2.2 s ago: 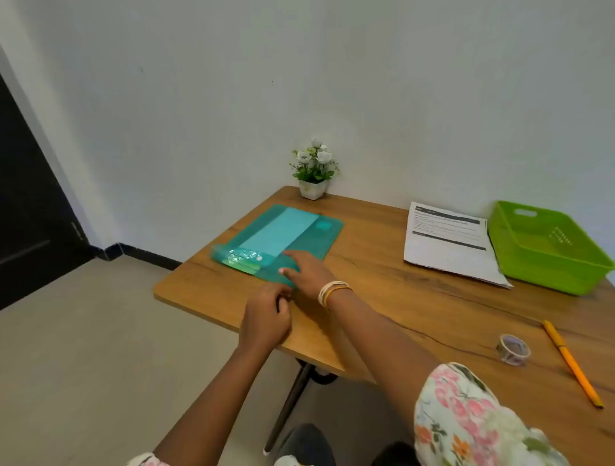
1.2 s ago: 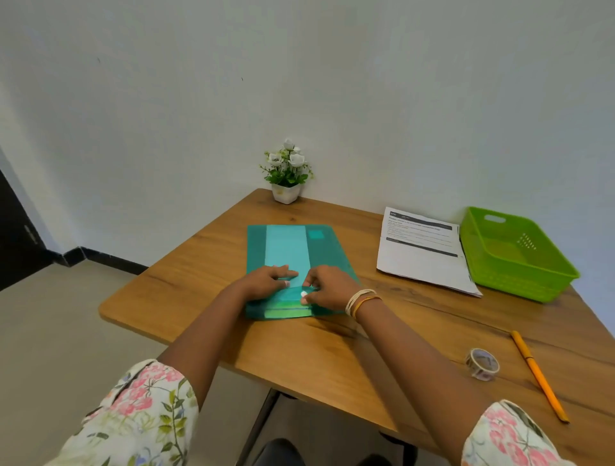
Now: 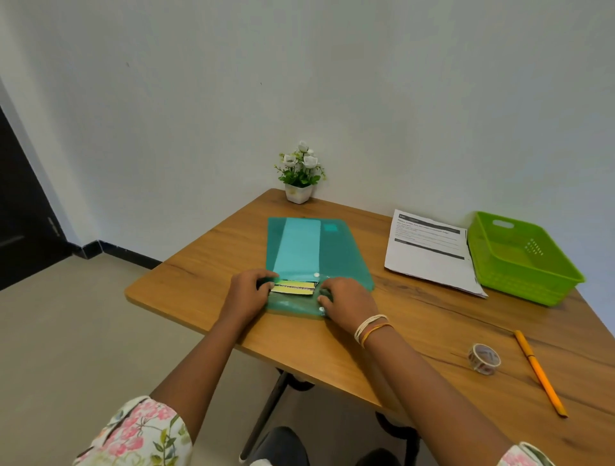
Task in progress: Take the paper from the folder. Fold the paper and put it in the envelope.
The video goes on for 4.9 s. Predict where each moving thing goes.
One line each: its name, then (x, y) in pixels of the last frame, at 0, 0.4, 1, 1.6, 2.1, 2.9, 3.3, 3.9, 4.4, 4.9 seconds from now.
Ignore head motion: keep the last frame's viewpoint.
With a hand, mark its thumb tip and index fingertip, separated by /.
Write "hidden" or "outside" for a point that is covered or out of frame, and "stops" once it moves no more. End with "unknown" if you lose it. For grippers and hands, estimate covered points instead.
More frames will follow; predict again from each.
teal plastic folder: (312, 259) (306, 257) (301, 259) (287, 252) (302, 254) (284, 243) (269, 235) stops
white envelope: hidden (292, 247) (291, 252) (318, 253) (377, 226) (373, 233) (343, 273) (325, 247) stops
left hand: (269, 282)/(274, 274) (257, 268)/(263, 263) (256, 268)/(260, 262) (272, 271)/(275, 271) (271, 283)/(277, 259) (295, 276)/(285, 267) (300, 279)/(291, 266) (313, 274)/(307, 252) (354, 282)/(354, 269) (356, 281)/(354, 268)
right hand: (320, 293)/(322, 289) (310, 278)/(300, 267) (308, 275)/(309, 282) (355, 229)/(349, 233) (448, 211)/(446, 206) (425, 208)/(422, 208) (357, 289)/(353, 290) (330, 284)/(324, 268) (401, 268)/(398, 268) (426, 265)/(420, 260)

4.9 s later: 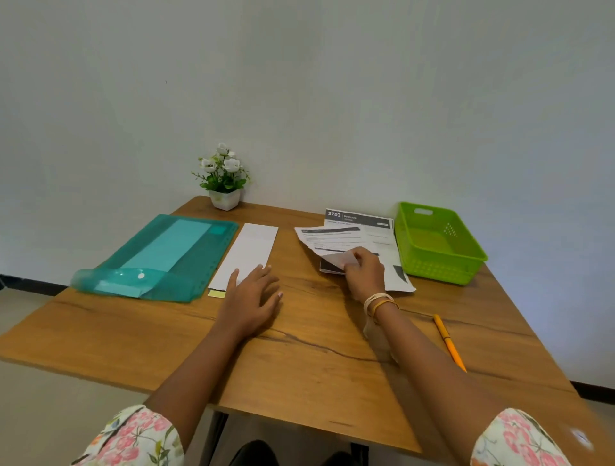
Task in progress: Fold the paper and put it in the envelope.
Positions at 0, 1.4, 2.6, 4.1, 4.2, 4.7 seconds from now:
printed paper sheet: (346, 250) (280, 332) (311, 328) (308, 319) stops
left hand: (281, 289)/(280, 276) (245, 301)/(244, 290) (288, 321)/(285, 304) (303, 320)/(301, 296) (302, 320)/(299, 298) (297, 317)/(284, 290)
right hand: (350, 263)/(344, 259) (300, 312)/(305, 292) (310, 311)/(307, 296) (316, 311)/(322, 307) (315, 311)/(322, 304) (314, 318)/(311, 297)

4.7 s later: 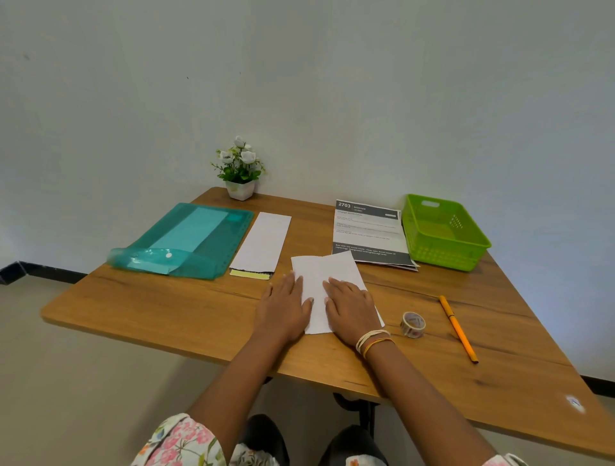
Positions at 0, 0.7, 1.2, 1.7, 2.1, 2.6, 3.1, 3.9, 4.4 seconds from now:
white envelope: (262, 244) (262, 244) (262, 244) (262, 244) (262, 244) (262, 244) (263, 244) (279, 246) (273, 247)
printed paper sheet: (327, 286) (318, 299) (326, 306) (322, 297) (328, 298) (321, 303) (302, 275) (310, 278) (310, 278)
left hand: (312, 293)/(299, 270) (294, 266)/(295, 252) (316, 297)/(322, 278) (319, 298)/(317, 276) (307, 294)/(300, 272) (298, 293)/(291, 270) (281, 288)/(273, 276) (270, 280)/(265, 263) (250, 254)/(271, 260)
right hand: (327, 295)/(324, 277) (318, 280)/(314, 295) (343, 291)/(334, 289) (330, 291)/(326, 271) (334, 296)/(343, 276) (336, 294)/(351, 279) (313, 281)/(331, 275) (298, 269)/(298, 279) (299, 270)/(297, 268)

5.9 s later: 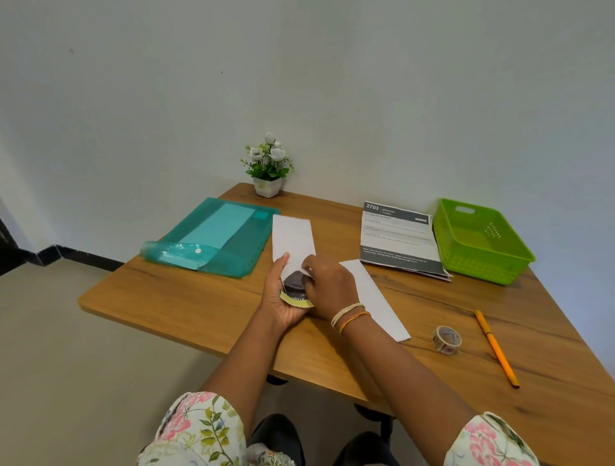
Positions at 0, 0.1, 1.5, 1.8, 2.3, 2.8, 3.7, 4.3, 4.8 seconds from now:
white envelope: (294, 250) (292, 257) (288, 256) (283, 256) (282, 256) (283, 253) (285, 255) (296, 260) (323, 263)
printed paper sheet: (374, 301) (374, 301) (354, 340) (362, 340) (345, 335) (335, 324) (307, 302) hidden hidden
left hand: (297, 253)/(315, 257) (294, 250)/(317, 257) (280, 247)/(309, 264) (280, 247)/(306, 260) (306, 258)/(312, 264) (303, 257)/(318, 271) (291, 256)/(306, 262) (297, 259)/(313, 263) (327, 272)/(337, 285)
right hand: (300, 278)/(304, 262) (300, 279)/(303, 262) (334, 321)/(332, 324) (342, 316)/(336, 322) (320, 308)/(319, 315) (325, 312)/(327, 317) (311, 301)/(308, 280) (311, 291)/(312, 280) (336, 303)/(335, 295)

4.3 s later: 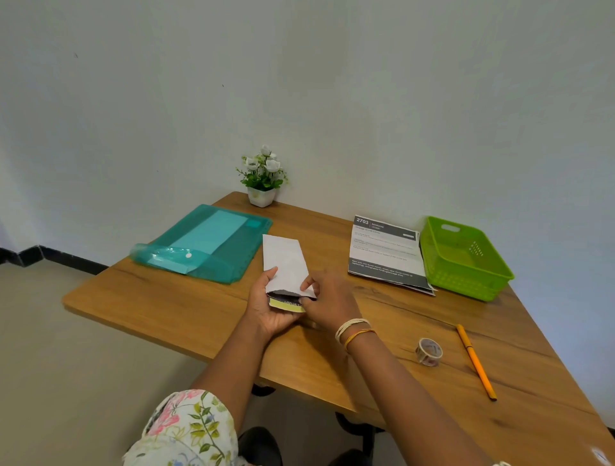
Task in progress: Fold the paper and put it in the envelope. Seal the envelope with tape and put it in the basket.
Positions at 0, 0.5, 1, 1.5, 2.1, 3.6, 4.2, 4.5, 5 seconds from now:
white envelope: (285, 267) (311, 272) (317, 280) (321, 280) (320, 280) (326, 299) stops
small tape roll: (429, 352) (429, 352) (429, 352) (429, 352) (429, 352) (429, 352) (422, 344) (419, 340) (361, 304)
left hand: (286, 266)/(302, 272) (316, 281)/(324, 294) (313, 311)/(319, 291) (320, 323)/(328, 308) (319, 323)/(323, 307) (265, 287)/(259, 274) (370, 318)/(372, 303) (374, 319)/(374, 309) (363, 307)/(357, 287)
right hand: (299, 298)/(300, 287) (323, 311)/(322, 304) (329, 318)/(329, 307) (331, 319)/(328, 314) (345, 315)/(349, 319) (344, 316)/(355, 302) (407, 336)/(417, 321) (412, 339)/(418, 340) (367, 315)/(366, 306)

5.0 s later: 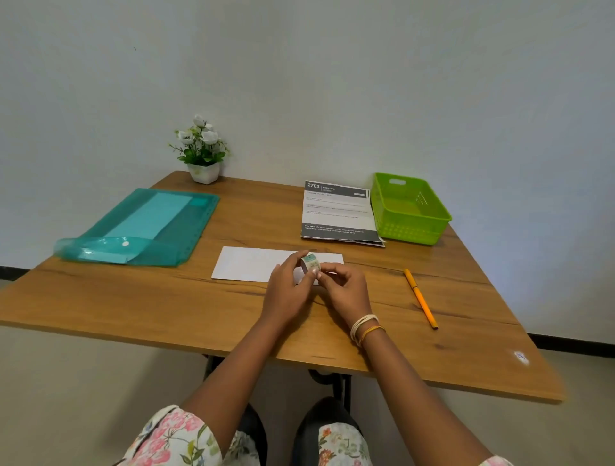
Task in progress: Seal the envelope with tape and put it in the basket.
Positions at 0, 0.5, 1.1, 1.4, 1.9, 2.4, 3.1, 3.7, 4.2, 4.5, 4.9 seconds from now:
small tape roll: (309, 264) (312, 270) (319, 274) (336, 275) (377, 280) (374, 282) (374, 282) (374, 282) hidden hidden hidden
small piece of patterned tape: hidden hidden (328, 266) (361, 252) (389, 258) (342, 251) (337, 258) (337, 260) stops
left hand: (313, 267)/(306, 249) (314, 278)/(304, 244) (319, 286)/(318, 261) (339, 283)/(338, 260) (376, 285)/(371, 254) (322, 272)/(318, 257) (320, 271)/(332, 253) (322, 271)/(332, 255) (321, 271)/(331, 256) (321, 272)/(330, 255) (313, 271)/(313, 250)
right hand: (318, 273)/(316, 265) (320, 276)/(318, 260) (333, 266)/(332, 264) (365, 257)/(365, 255) (397, 265)/(397, 262) (352, 254)/(346, 248) (339, 257)/(338, 255) (344, 251)/(342, 253) (343, 261)/(341, 258) (343, 276)/(338, 256) (340, 274)/(336, 253)

